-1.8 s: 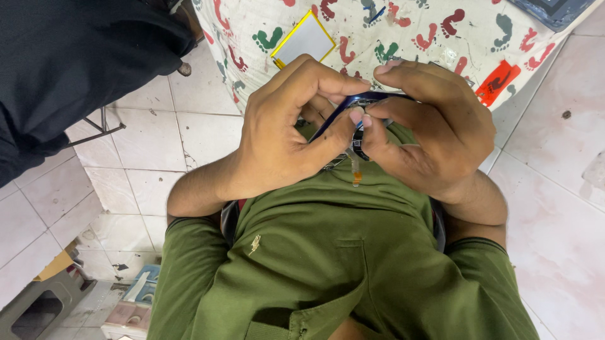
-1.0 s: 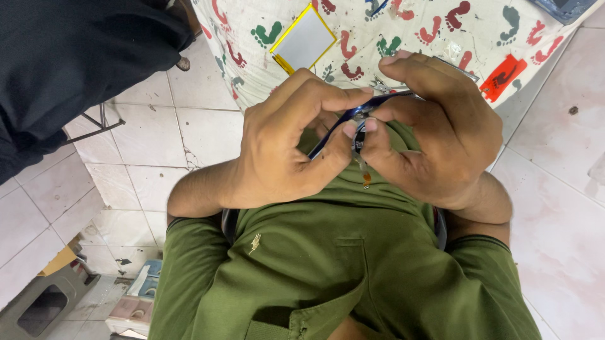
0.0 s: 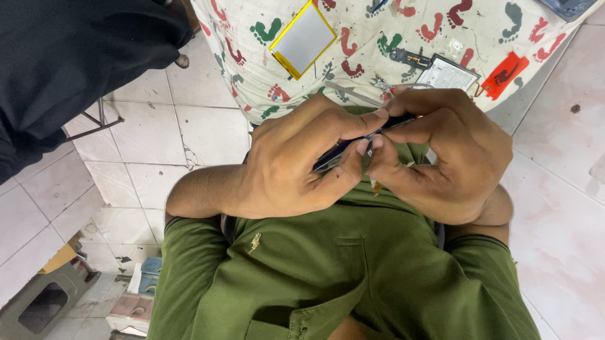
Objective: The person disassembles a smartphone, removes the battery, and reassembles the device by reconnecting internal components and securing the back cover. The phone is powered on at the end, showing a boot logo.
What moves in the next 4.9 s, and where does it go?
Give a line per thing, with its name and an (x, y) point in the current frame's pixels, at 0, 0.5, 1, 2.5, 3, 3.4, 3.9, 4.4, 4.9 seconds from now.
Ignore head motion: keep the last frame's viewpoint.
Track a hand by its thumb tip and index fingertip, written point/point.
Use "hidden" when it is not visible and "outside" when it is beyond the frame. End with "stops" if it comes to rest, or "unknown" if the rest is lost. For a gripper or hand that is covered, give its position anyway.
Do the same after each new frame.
opened blue smartphone: (359, 144) (361, 143) (361, 143) (363, 148) (368, 151) (367, 151) (359, 142) (354, 125) (319, 104)
left hand: (359, 142)/(372, 118) (356, 141)/(371, 115) (354, 141)/(367, 119) (348, 144)/(356, 128) (361, 151)/(363, 140) (358, 154)/(355, 139) (350, 137)/(354, 116) (344, 112)/(341, 94) (290, 59)/(285, 40)
right hand: (363, 135)/(394, 129) (377, 136)/(441, 118) (385, 130)/(413, 97) (373, 145)/(379, 100) (376, 147)/(382, 114) (374, 146)/(379, 119) (373, 133)/(379, 101) (371, 115)/(378, 68) (363, 119)/(371, 81)

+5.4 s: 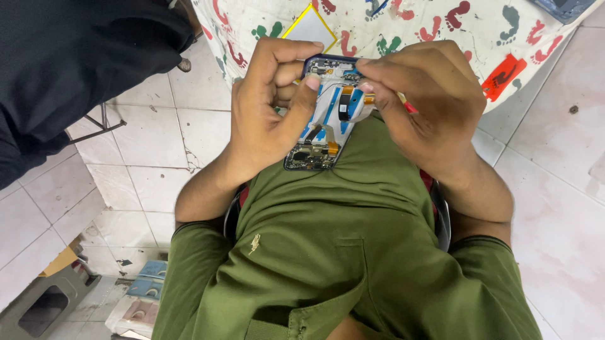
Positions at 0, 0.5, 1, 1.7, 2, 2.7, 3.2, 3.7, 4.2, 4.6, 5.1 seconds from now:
opened blue smartphone: (326, 113) (330, 114) (338, 107) (339, 114) (342, 116) (342, 120) (342, 119) (341, 122) (350, 124) (351, 127) (347, 130)
small circuit board: (352, 76) (357, 76) (410, 64) (362, 76) (355, 75) (354, 85) (353, 82) (353, 86) (359, 99) (357, 101) (354, 103)
left hand: (313, 77)/(306, 52) (326, 88)/(313, 57) (333, 92)/(324, 80) (334, 96)/(330, 76) (334, 100)/(317, 57) (332, 89)/(328, 67) (339, 91)/(329, 65) (348, 97)/(330, 76) (349, 110)/(336, 85) (347, 107)/(333, 95) (335, 104)/(327, 99)
right hand: (369, 85)/(370, 69) (384, 86)/(362, 75) (391, 69)/(412, 53) (368, 84)/(374, 76) (376, 80)/(388, 70) (372, 93)/(383, 79) (372, 81)/(376, 78) (364, 86)/(380, 80) (371, 104)/(376, 77) (368, 106)/(376, 88) (364, 107)/(375, 91)

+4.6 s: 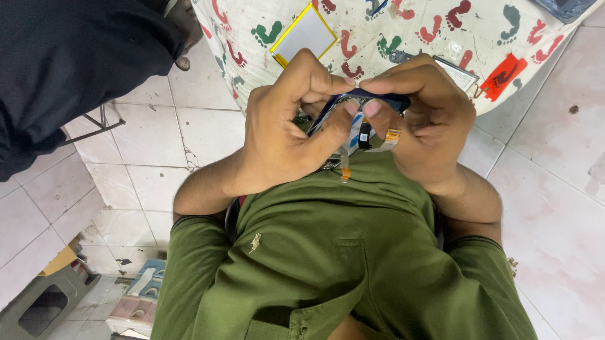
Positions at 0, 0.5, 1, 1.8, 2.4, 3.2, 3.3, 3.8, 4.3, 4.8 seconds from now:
opened blue smartphone: (352, 126) (347, 128) (351, 131) (353, 137) (350, 126) (345, 125) (345, 125) (340, 123) (340, 122) (343, 116)
small circuit board: (357, 99) (354, 102) hidden hidden (358, 97) (354, 97) (354, 97) (356, 91) (354, 86) (358, 77)
left hand: (347, 105)/(334, 93) (335, 102)/(328, 97) (347, 109)/(335, 90) (344, 126)/(340, 112) (344, 103)/(339, 83) (324, 109)/(338, 84) (326, 105)/(338, 82) (309, 100)/(337, 73) (328, 100)/(337, 74) (328, 88)/(340, 62)
right hand: (368, 105)/(377, 87) (365, 106)/(376, 90) (364, 107)/(381, 92) (359, 118)/(375, 102) (357, 103)/(372, 84) (361, 101)/(375, 82) (361, 101)/(375, 83) (361, 98)/(372, 76) (363, 96)/(373, 70) (365, 87)/(373, 64)

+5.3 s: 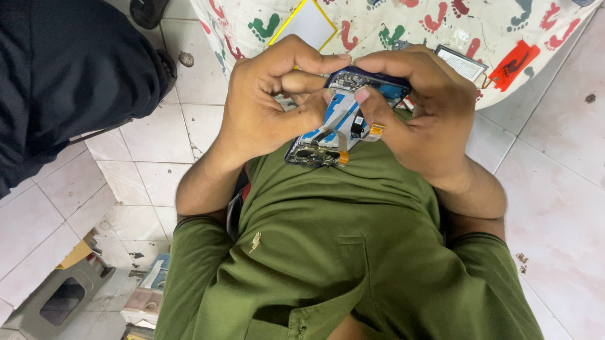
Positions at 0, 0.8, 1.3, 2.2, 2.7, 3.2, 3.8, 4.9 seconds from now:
opened blue smartphone: (340, 118) (337, 115) (330, 108) (333, 102) (333, 106) (332, 110) (334, 111) (333, 120)
small circuit board: (350, 81) (342, 73) (333, 55) (339, 49) (338, 53) (336, 60) (338, 59) (337, 81)
left hand: (324, 100)/(331, 74) (315, 87)/(324, 58) (304, 68)/(313, 39) (287, 126)/(309, 29) (304, 89)/(315, 40) (309, 70)/(317, 44) (314, 72)/(317, 44) (317, 84)/(317, 67)
right hand: (357, 90)/(369, 66) (357, 86)/(362, 61) (343, 76)/(347, 44) (347, 71)/(350, 38) (346, 77)/(350, 44) (345, 84)/(350, 50) (347, 84)/(353, 48) (348, 101)/(359, 73)

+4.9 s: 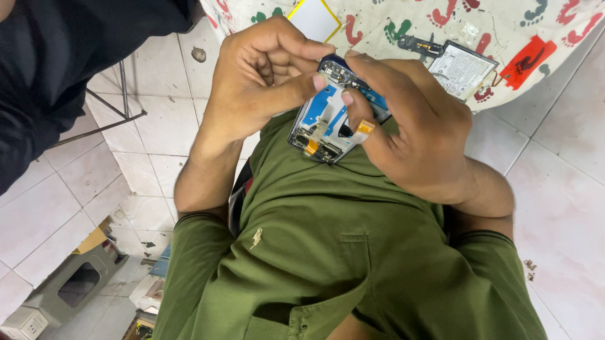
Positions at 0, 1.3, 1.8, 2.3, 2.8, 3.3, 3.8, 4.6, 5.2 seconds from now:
opened blue smartphone: (334, 113) (392, 132) (347, 54) (330, 74) (357, 89) (371, 85) (372, 81) (369, 79) (362, 100)
left hand: (319, 77)/(319, 60) (388, 137)/(407, 110) (252, 28)/outside (273, 1)/(366, 9) (337, 73)/(380, 12) (364, 102)/(385, 33) (365, 97)/(387, 26) (365, 97)/(384, 26) (361, 114)/(376, 40)
right hand: (349, 94)/(360, 65) (407, 129)/(401, 83) (423, 57)/(424, 51) (412, 106)/(401, 91) (378, 124)/(397, 86) (365, 119)/(398, 97) (366, 120)/(392, 87) (363, 116)/(394, 85) (365, 114)/(405, 100)

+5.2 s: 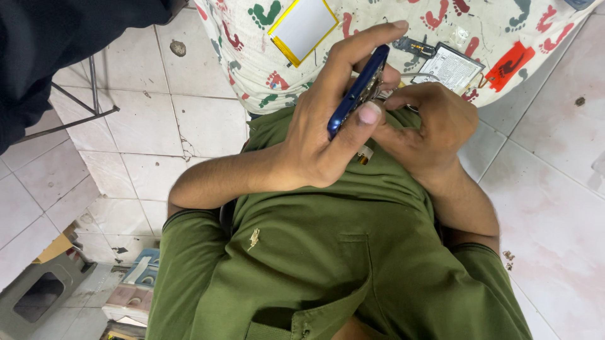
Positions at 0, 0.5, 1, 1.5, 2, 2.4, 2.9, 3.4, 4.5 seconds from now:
opened blue smartphone: (362, 99) (373, 120) (358, 115) (345, 102) (343, 113) (347, 125) (347, 136) (351, 157) (352, 177)
left hand: (369, 111)/(382, 39) (379, 139)/(406, 74) (359, 130)/(394, 71) (339, 86)/(374, 44) (335, 95)/(365, 50) (354, 121)/(386, 82) (353, 133)/(396, 98) (352, 149)/(401, 117) (353, 160)/(398, 139)
right hand: (360, 114)/(400, 101) (378, 112)/(428, 91) (367, 116)/(424, 90) (359, 129)/(398, 101) (394, 120)/(394, 89) (390, 122)/(396, 108) (391, 130)/(405, 113) (386, 137)/(404, 120) (384, 158)/(398, 133)

